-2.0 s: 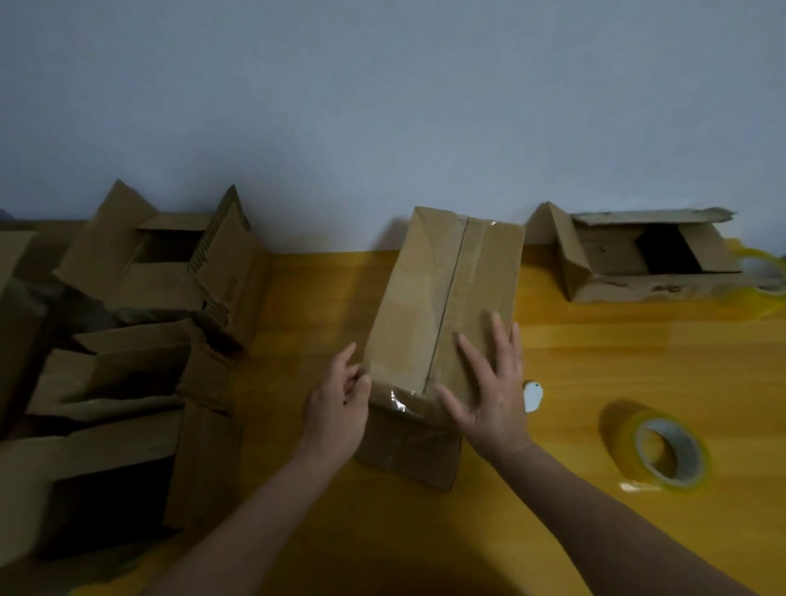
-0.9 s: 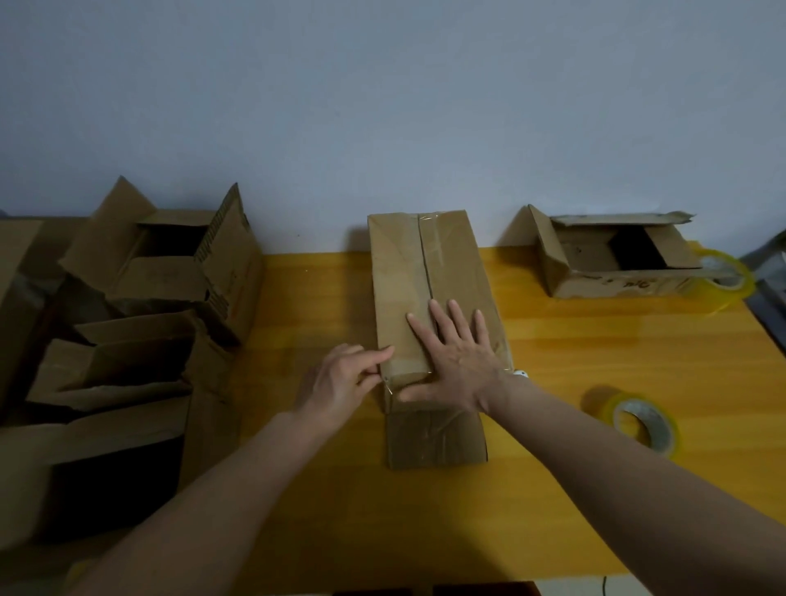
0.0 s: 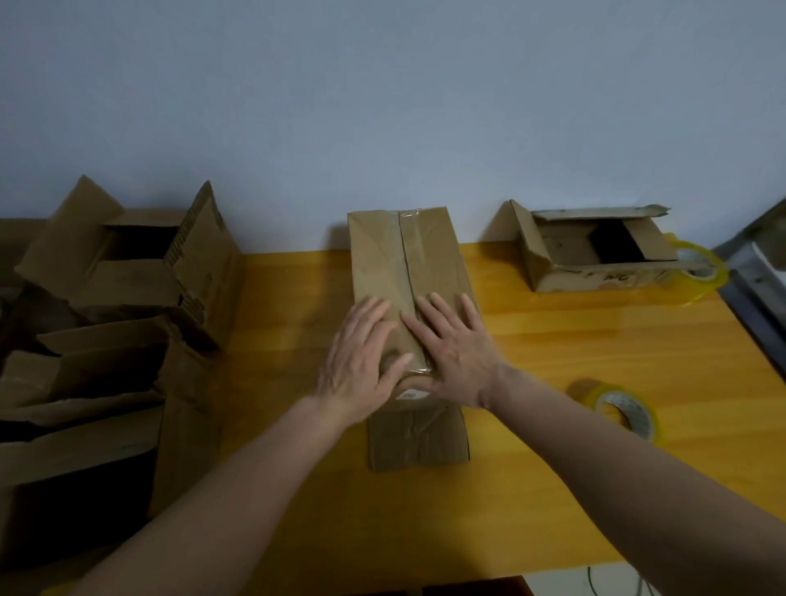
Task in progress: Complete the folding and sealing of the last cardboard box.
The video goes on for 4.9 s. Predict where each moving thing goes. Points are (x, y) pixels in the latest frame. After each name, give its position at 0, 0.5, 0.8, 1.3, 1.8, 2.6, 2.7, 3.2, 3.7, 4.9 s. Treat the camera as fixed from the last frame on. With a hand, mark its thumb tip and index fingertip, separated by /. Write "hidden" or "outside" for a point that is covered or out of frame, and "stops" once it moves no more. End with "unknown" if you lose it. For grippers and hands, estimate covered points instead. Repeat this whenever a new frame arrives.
large taped cardboard box: (410, 313) (419, 305) (394, 310) (386, 335) (358, 322) (419, 317) (423, 318) (456, 315) (469, 311) (469, 325)
yellowish packing tape roll: (619, 414) (619, 414) (619, 414) (619, 414) (619, 414) (619, 414) (619, 414) (619, 414) (624, 415) (572, 303)
left hand: (408, 352)/(394, 328) (428, 364)/(422, 333) (388, 349)/(386, 342) (353, 400)/(413, 360) (456, 391)/(423, 327) (441, 398)/(462, 344) (444, 395)/(466, 349) (430, 380)/(507, 336) (496, 365)/(499, 376) (557, 316)/(544, 275)
right hand: (397, 378)/(401, 308) (444, 368)/(437, 330) (450, 330)/(471, 294) (480, 311)/(504, 291) (504, 361)/(522, 345) (513, 362)/(502, 345) (515, 365)/(505, 360) (541, 386)/(532, 375) (601, 436)/(599, 412) (560, 286)/(540, 286)

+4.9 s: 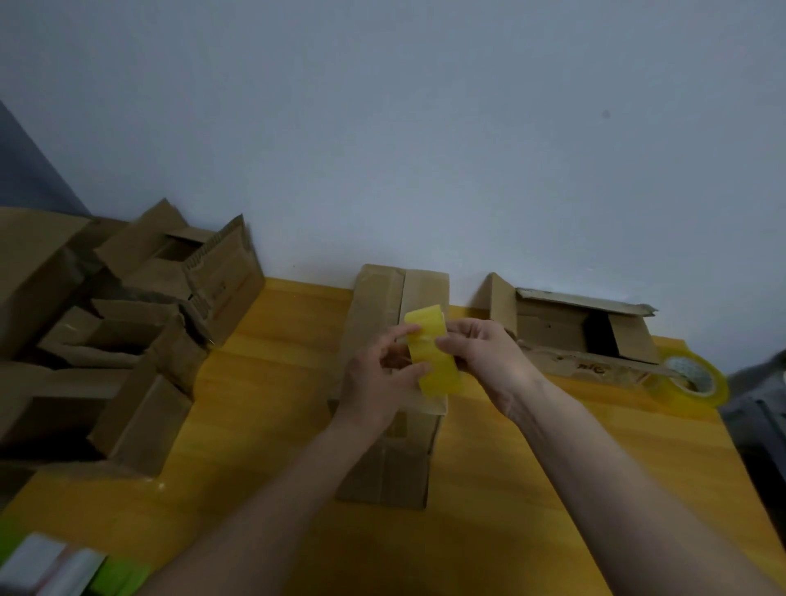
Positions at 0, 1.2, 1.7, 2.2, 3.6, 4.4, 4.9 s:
large taped cardboard box: (393, 362) (393, 362) (393, 362) (393, 362) (393, 362) (393, 362) (374, 361)
yellowish packing tape roll: (432, 351) (430, 341) (419, 356) (413, 395) (439, 390) (440, 390) (412, 392)
left hand: (431, 364)/(421, 325) (368, 340)/(381, 346) (323, 360)/(333, 368) (303, 386)/(301, 400) (310, 383)/(314, 389) (324, 417)/(322, 414) (321, 428)/(316, 373)
right hand: (436, 338)/(423, 335) (449, 349)/(456, 314) (439, 366)/(437, 347) (433, 398)/(422, 375) (404, 379)/(436, 340) (398, 378)/(430, 343) (400, 386)/(416, 337)

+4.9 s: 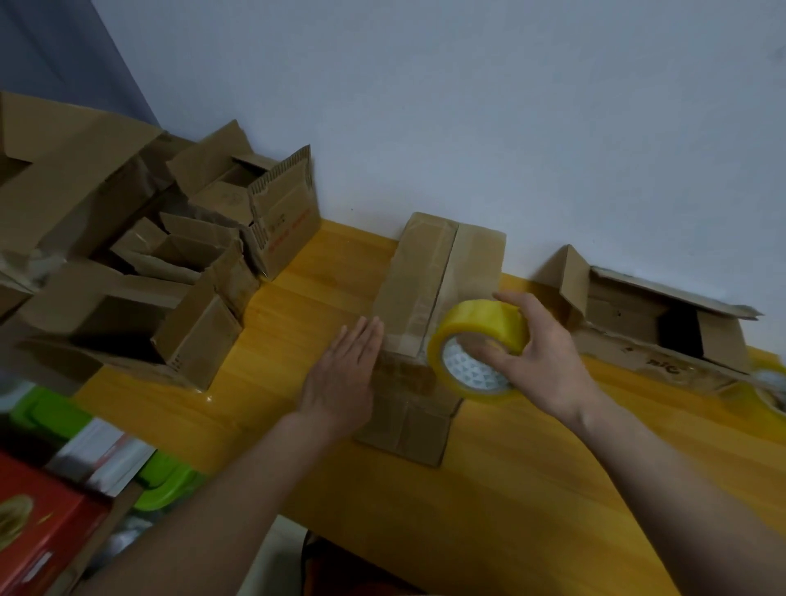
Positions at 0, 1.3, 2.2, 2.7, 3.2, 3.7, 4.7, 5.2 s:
large taped cardboard box: (432, 315) (379, 302) (377, 301) (370, 299) (367, 293) (366, 291) (372, 279) (373, 279)
yellowish packing tape roll: (479, 350) (462, 360) (465, 370) (489, 321) stops
left hand: (369, 372)/(373, 315) (319, 367)/(333, 301) (394, 394)/(403, 322) (368, 384)/(352, 329) (359, 363)/(363, 319) (332, 385)/(352, 310) (300, 356)/(274, 355) (303, 338)/(286, 324)
right hand: (468, 341)/(491, 293) (469, 360)/(435, 311) (471, 381)/(450, 322) (385, 363)/(383, 318) (366, 350)/(358, 308) (342, 356)/(346, 294) (329, 343)/(351, 282) (328, 330)/(351, 280)

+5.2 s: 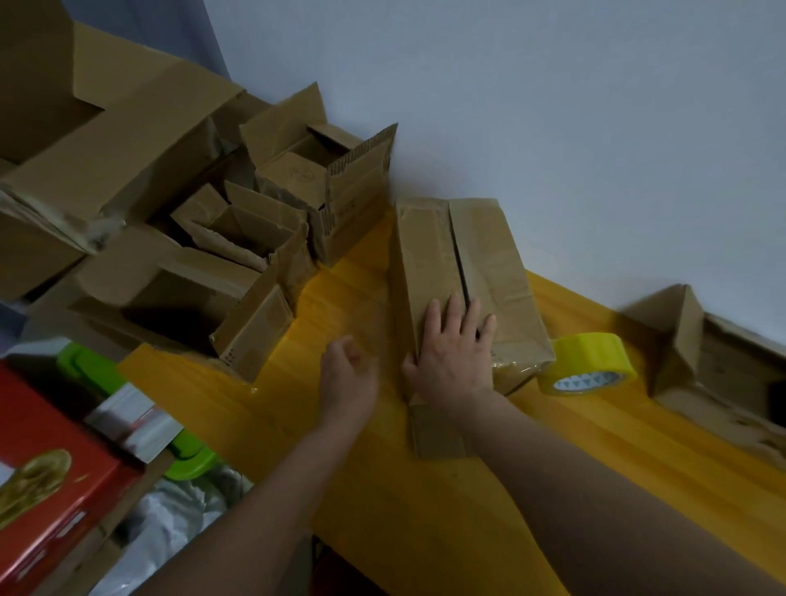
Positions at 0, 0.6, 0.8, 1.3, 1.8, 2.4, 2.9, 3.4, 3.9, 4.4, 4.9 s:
large taped cardboard box: (467, 305) (466, 298) (465, 298) (458, 309) (459, 315) (451, 298) (455, 284) (448, 295) (446, 310) (453, 303) (534, 342)
yellowish packing tape roll: (585, 365) (585, 365) (585, 365) (585, 365) (585, 365) (585, 365) (585, 365) (466, 419) (504, 418) (487, 416) (561, 458)
left hand: (370, 354)/(351, 334) (460, 321)/(452, 297) (466, 330)/(449, 300) (515, 380)/(492, 315) (453, 387)/(470, 359) (423, 371)/(432, 349) (437, 370)/(414, 328) (424, 378)/(410, 344) (447, 394)/(429, 363) (480, 451)/(474, 429) (597, 499)/(573, 495)
right hand: (400, 351)/(433, 296) (469, 367)/(485, 298) (478, 367)/(503, 293) (482, 378)/(498, 309) (478, 361)/(461, 321) (451, 254)/(476, 220) (480, 294)/(503, 263) (441, 418)/(482, 373) (495, 448)/(509, 402) (491, 450)/(510, 390) outside/(686, 548)

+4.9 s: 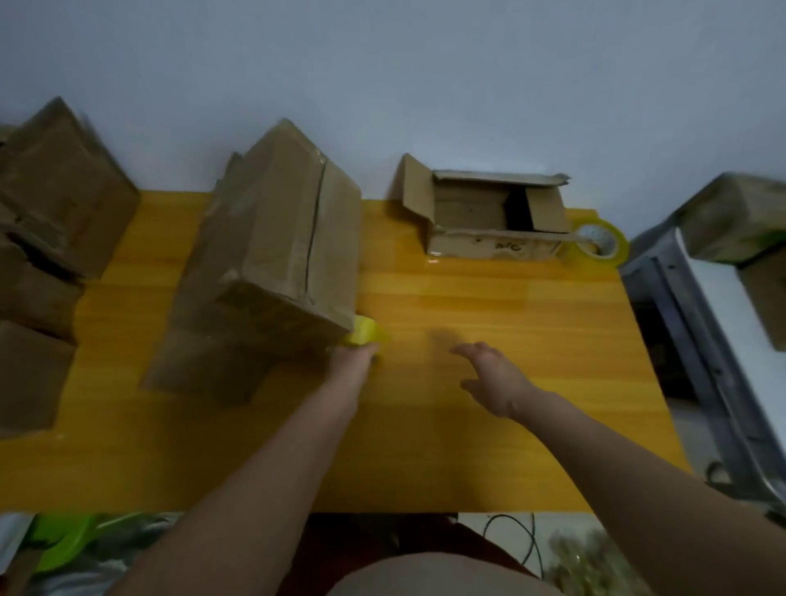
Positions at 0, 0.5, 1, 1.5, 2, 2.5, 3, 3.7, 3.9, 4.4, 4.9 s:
large taped cardboard box: (276, 252) (277, 254) (267, 266) (209, 243) (179, 224) (226, 229) (184, 226) (204, 218) stops
yellowish packing tape roll: (362, 333) (351, 340) (340, 371) (272, 378) (240, 349) (203, 345) (228, 354) (227, 339) (235, 340) (228, 345) (217, 355)
small white box cutter: (537, 410) (557, 414) (421, 336) (183, 288) (153, 231) (174, 231) (109, 261) (130, 273) (157, 287) (281, 329) (298, 342)
left hand: (377, 346)/(368, 353) (375, 337)/(350, 341) (337, 360)/(330, 366) (236, 339)/(241, 352) (175, 297)/(190, 313) (141, 303)/(169, 302) (156, 311)/(165, 315) (162, 299)/(151, 295) (169, 298)/(159, 295) (174, 304)/(162, 305) (158, 311)/(162, 309)
right hand: (462, 380)/(451, 344) (563, 411)/(541, 400) (415, 339)/(407, 328) (191, 290)/(174, 265) (157, 228)/(166, 227) (169, 233)/(184, 233) (103, 263)/(109, 272) (119, 278)/(112, 276) (137, 288)/(139, 279) (264, 328)/(272, 332) (131, 290)/(117, 259)

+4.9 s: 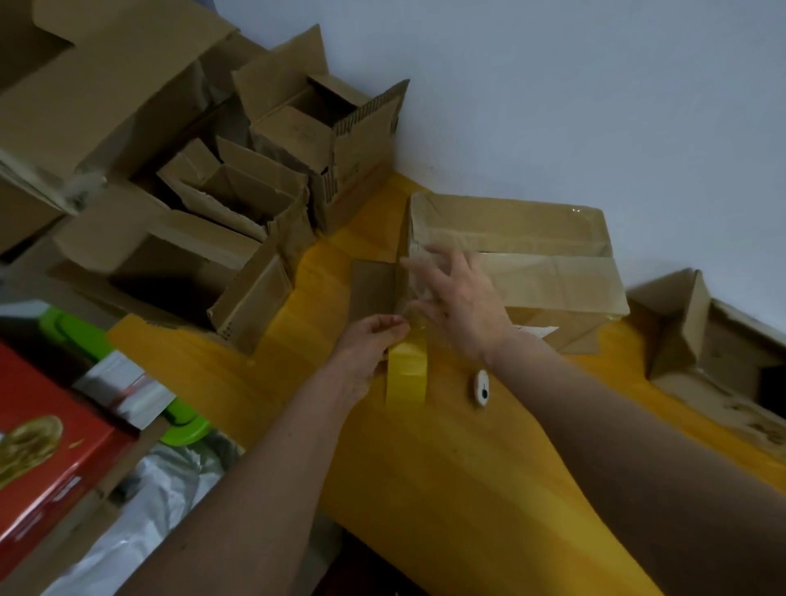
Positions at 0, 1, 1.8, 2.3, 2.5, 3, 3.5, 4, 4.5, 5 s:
large taped cardboard box: (512, 268) (510, 267) (508, 290) stops
yellowish packing tape roll: (407, 372) (367, 384) (616, 448) (767, 505) outside outside outside outside outside (748, 556)
left hand: (411, 325)/(412, 323) (363, 338)/(361, 334) (624, 398)/(635, 354) (752, 429)/(784, 429) outside outside outside outside outside (710, 508)/(691, 452)
right hand: (410, 300)/(408, 262) (389, 306)/(391, 261) (618, 370)/(618, 386) outside/(783, 445) outside outside outside outside outside (744, 528)/(730, 519)

